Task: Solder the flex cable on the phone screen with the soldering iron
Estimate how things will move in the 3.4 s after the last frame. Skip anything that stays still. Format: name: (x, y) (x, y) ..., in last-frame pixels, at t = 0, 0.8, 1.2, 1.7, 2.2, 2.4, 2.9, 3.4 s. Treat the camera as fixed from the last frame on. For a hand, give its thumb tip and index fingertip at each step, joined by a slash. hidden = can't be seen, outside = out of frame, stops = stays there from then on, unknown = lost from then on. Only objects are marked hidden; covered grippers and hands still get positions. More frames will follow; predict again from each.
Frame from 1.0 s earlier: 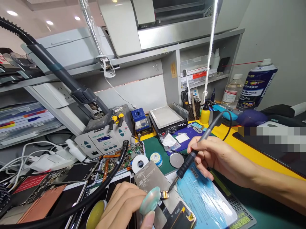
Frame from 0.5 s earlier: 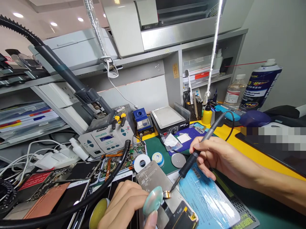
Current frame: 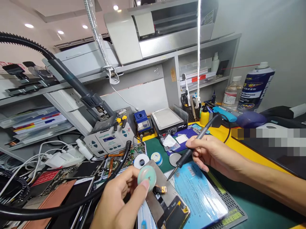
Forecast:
black soldering iron: (191, 149) (188, 152) (189, 154) stops
small mint-green spool: (147, 178) (147, 176) (150, 175) (153, 175) stops
right hand: (185, 144)/(193, 151) (181, 143)/(181, 156) (182, 153)/(188, 164) (179, 152)/(187, 167) (181, 159)/(185, 166) (183, 159)/(185, 165) (181, 155)/(183, 165) (180, 154)/(182, 164)

